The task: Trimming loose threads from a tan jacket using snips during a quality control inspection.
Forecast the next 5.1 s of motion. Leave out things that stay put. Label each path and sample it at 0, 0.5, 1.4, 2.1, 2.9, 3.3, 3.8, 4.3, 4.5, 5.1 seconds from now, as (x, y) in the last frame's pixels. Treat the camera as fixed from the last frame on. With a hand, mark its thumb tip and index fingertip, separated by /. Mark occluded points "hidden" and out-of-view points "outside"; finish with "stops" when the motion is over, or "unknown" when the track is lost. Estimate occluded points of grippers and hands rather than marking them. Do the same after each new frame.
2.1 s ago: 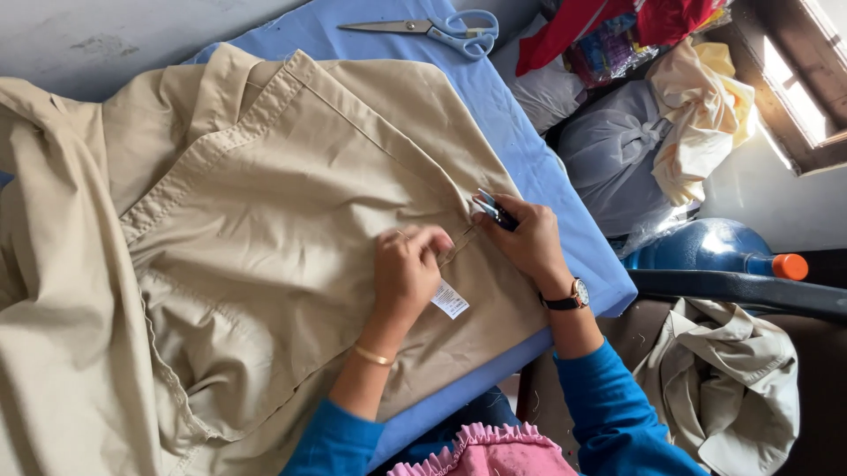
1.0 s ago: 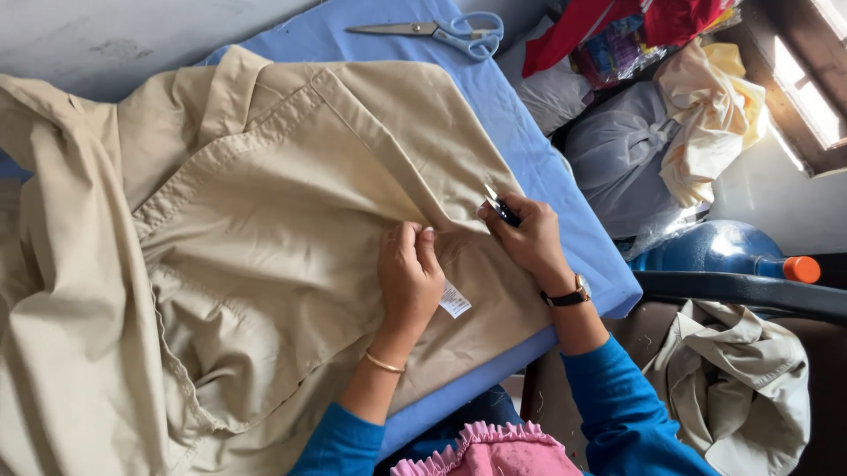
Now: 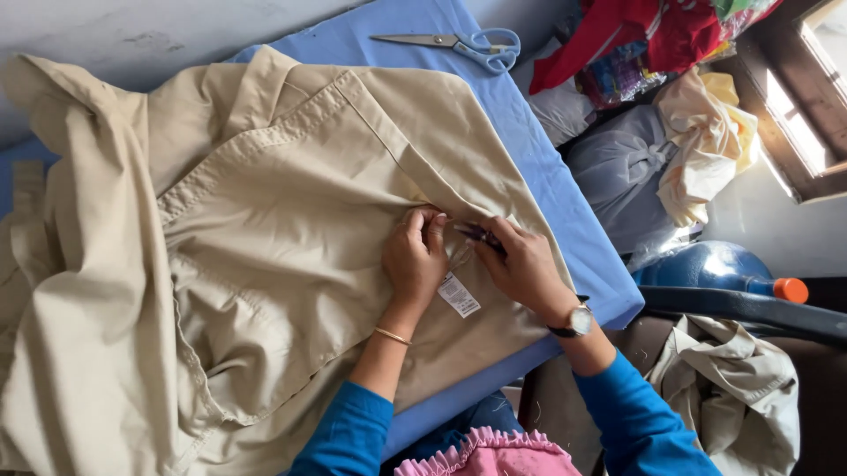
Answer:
tan jacket: (271, 258) (272, 254) (273, 254) (273, 256) (215, 340) (215, 334) (215, 340) (213, 337) (209, 343) (223, 332)
black thread snips: (479, 234) (461, 222) (461, 221) (505, 209) (394, 360) (369, 364) (373, 417) (374, 415) (372, 414) (397, 360)
left hand: (445, 213)/(437, 219) (443, 214)/(436, 221) (446, 214)/(437, 222) (410, 225)/(425, 236) outside (335, 419)/(280, 363) (307, 412)/(238, 374) (291, 369)/(289, 373) (270, 383)/(269, 387) outside
right hand: (471, 243)/(477, 228) (470, 231)/(476, 235) (472, 231)/(476, 235) (486, 212)/(501, 207) (391, 360)/(355, 346) (354, 368)/(342, 350) (361, 425)/(351, 407) (360, 419)/(355, 408) (349, 428)/(343, 413) (388, 359)/(370, 329)

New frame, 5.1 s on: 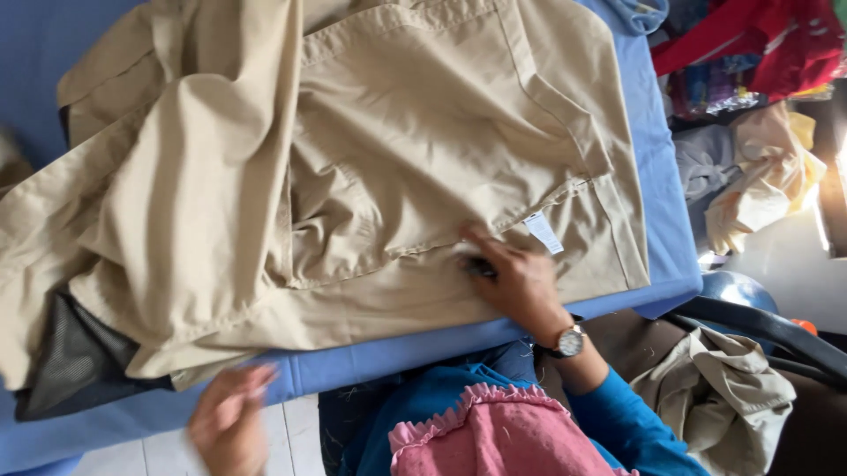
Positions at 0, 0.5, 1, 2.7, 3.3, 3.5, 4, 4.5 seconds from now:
black thread snips: (480, 267) (575, 226) (399, 98) hidden (395, 278) (387, 282) (395, 247) (395, 246)
left hand: (260, 391)/(250, 386) (64, 429)/(25, 432) (190, 340)/(189, 359) (342, 293)/(299, 265) (256, 305)/(263, 298) (235, 312)/(251, 304) (301, 308)/(298, 313) (319, 320)/(302, 319)
right hand: (469, 265)/(465, 231) (557, 223)/(539, 245) (349, 94)/(351, 103) (633, 403)/(621, 400) (364, 285)/(361, 270) (360, 281)/(347, 276) (371, 262)/(360, 259) (372, 260)/(362, 260)

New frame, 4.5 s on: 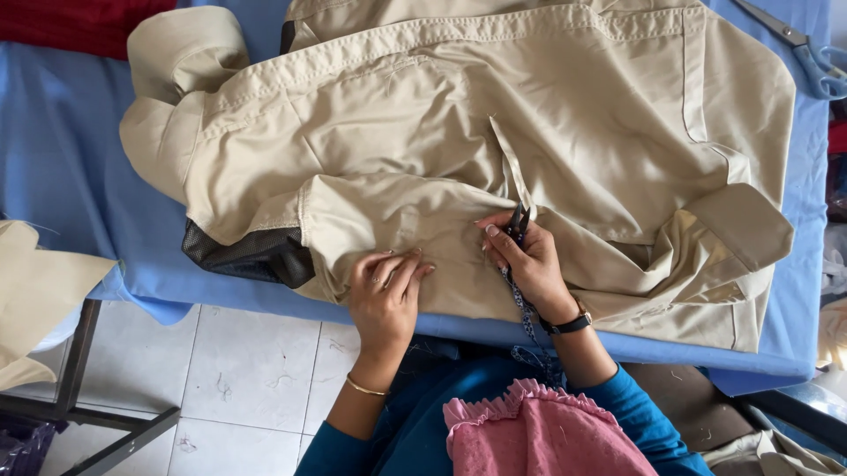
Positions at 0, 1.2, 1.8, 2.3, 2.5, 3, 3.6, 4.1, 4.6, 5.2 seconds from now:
black thread snips: (519, 222) (557, 221) (491, 276) (532, 294) (514, 308) (512, 305) (514, 299) (527, 309) (525, 315) (519, 317)
left hand: (432, 263)/(419, 256) (289, 402)/(267, 405) (428, 264)/(428, 253) (454, 292)/(451, 285) (471, 302)/(471, 292) (489, 317)/(490, 306) (493, 322)/(496, 317) (491, 308)/(493, 311) (490, 315)/(501, 314) (488, 313)/(498, 320)
right hand: (492, 228)/(482, 225) (525, 220)/(520, 212) (453, 290)/(464, 287) (521, 299)/(499, 279) (497, 316)/(496, 288) (502, 318)/(501, 304) (516, 313)/(506, 314) (521, 322)/(517, 318) (519, 326)/(509, 309) (515, 324)/(512, 316)

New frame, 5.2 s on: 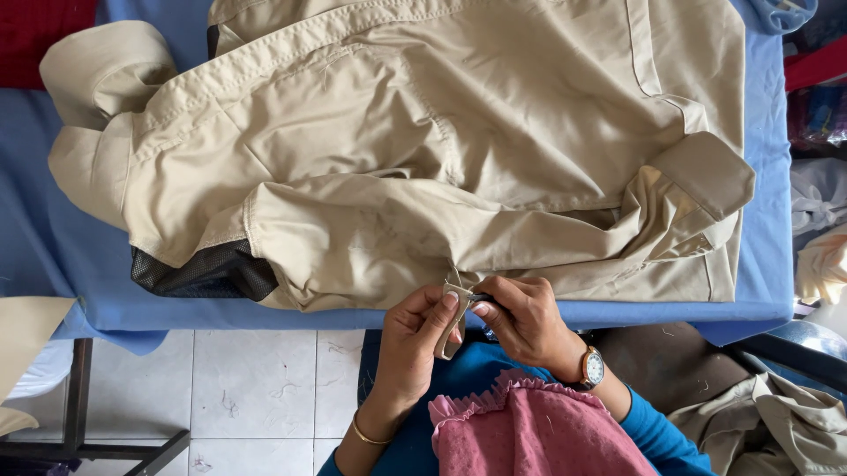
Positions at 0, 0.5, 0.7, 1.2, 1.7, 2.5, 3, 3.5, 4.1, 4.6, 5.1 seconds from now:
tan jacket: (410, 152) (411, 154) (409, 156) (412, 154) (408, 154) (410, 155) (417, 151) (439, 150) (474, 144) (423, 154) (428, 158)
black thread snips: (482, 299) (482, 301) (481, 300) (501, 304) (507, 301) (487, 305) (482, 320) (806, 238) outside (566, 181) (576, 260)
left hand: (451, 300)/(464, 305) (455, 300)/(465, 304) (452, 302)/(459, 310) (451, 294)/(453, 292) (454, 294)/(448, 296) (459, 295)/(456, 299) (464, 298)/(456, 301) (354, 324)/(370, 324) (512, 311)/(511, 293) (373, 310)/(355, 307) (505, 289)/(483, 218)
right hand: (477, 307)/(476, 299) (478, 314)/(472, 299) (478, 310)/(468, 300) (462, 330)/(477, 306) (473, 301)/(484, 303) (474, 316)/(475, 306) (465, 337)/(461, 326) (778, 217)/(752, 220) outside (541, 186)/(534, 172) (556, 262)/(556, 251)

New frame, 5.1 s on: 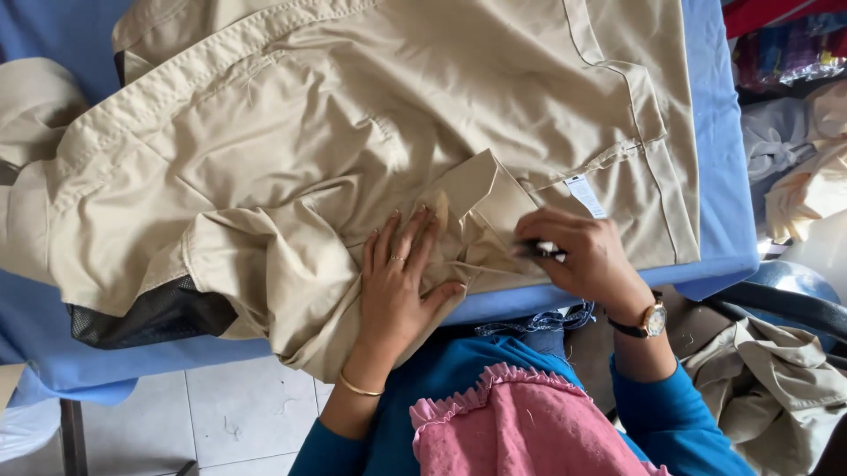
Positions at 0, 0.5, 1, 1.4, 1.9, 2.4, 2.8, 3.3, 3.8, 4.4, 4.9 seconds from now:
black thread snips: (536, 249) (491, 250) (495, 250) (520, 304) (486, 295) (486, 313) (483, 302) (482, 293) (507, 292) (522, 296) (542, 297)
left hand: (470, 288)/(436, 219) (456, 279)/(447, 257) (449, 289)/(443, 292) (450, 284)/(446, 290) (473, 316)/(448, 297) (461, 304)/(450, 279) (466, 310)/(455, 283) (465, 311)/(456, 282) (462, 298)/(461, 269) (469, 300)/(459, 270) (472, 303)/(455, 262)
right hand: (516, 253)/(514, 242) (478, 259)/(486, 263) (472, 251)/(473, 268) (509, 318)/(512, 297) (482, 307)/(488, 288) (482, 323)/(490, 304) (477, 310)/(491, 294) (482, 303)/(489, 289) (471, 302)/(482, 284) (479, 288)/(480, 284) (528, 287)/(515, 289)

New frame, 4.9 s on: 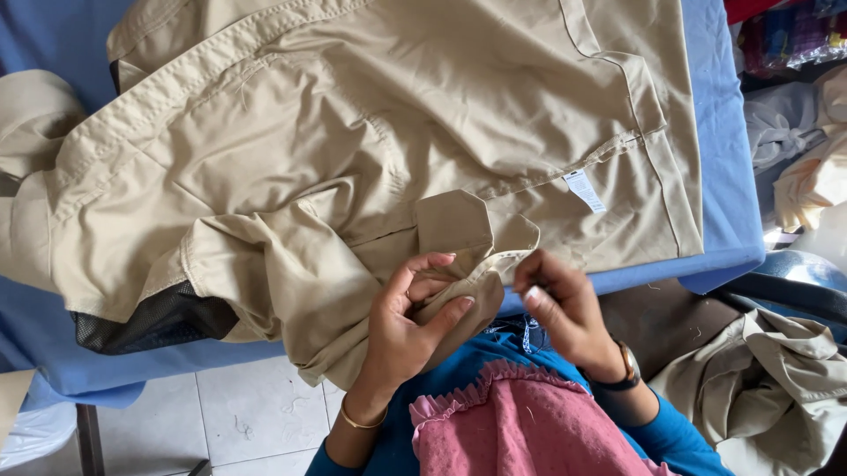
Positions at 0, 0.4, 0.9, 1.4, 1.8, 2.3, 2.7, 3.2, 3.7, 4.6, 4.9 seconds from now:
black thread snips: (540, 295) (491, 295) (486, 294) (486, 296) (495, 324) (560, 254) (537, 258) (539, 263) (510, 278) (497, 284) (490, 288)
left hand: (469, 302)/(451, 260) (468, 306)/(448, 262) (464, 307)/(440, 265) (466, 306)/(438, 261) (453, 294)/(445, 258) (426, 308)/(423, 279) (479, 314)/(475, 284) (439, 287)/(442, 293) (450, 289)/(448, 294) (451, 286)/(459, 280) (446, 285)/(454, 296)
right hand: (525, 285)/(513, 286) (487, 306)/(496, 292) (486, 305)/(496, 294) (488, 301)/(496, 296) (490, 304)/(464, 292) (534, 254)/(523, 239) (502, 264)/(493, 271) (500, 237)/(498, 227) (476, 279)/(476, 283) (486, 295)/(496, 272) (477, 299)/(491, 274)

